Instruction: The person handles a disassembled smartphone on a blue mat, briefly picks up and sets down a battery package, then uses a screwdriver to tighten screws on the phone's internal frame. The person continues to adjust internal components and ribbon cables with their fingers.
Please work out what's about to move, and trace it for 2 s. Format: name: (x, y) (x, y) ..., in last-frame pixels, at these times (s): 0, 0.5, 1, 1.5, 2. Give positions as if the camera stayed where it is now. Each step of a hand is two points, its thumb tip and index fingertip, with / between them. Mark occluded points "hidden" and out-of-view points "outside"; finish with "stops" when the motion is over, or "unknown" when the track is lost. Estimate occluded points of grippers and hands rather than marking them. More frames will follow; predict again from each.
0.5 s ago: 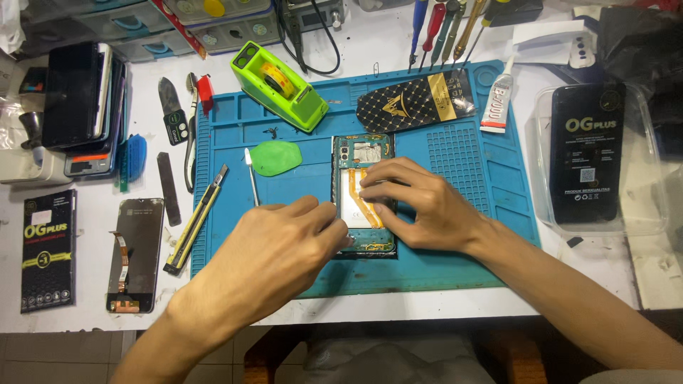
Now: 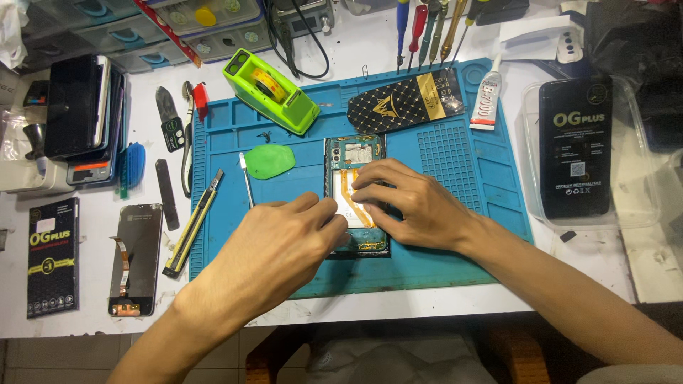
left hand: (316, 235)/(322, 241) (321, 241)/(357, 224) (347, 231)/(355, 229) (335, 220)/(342, 225) (339, 233)/(345, 244)
right hand: (365, 204)/(355, 200) (368, 208)/(361, 202) (373, 209)/(358, 199) (371, 204)/(356, 202) (371, 206)/(368, 206)

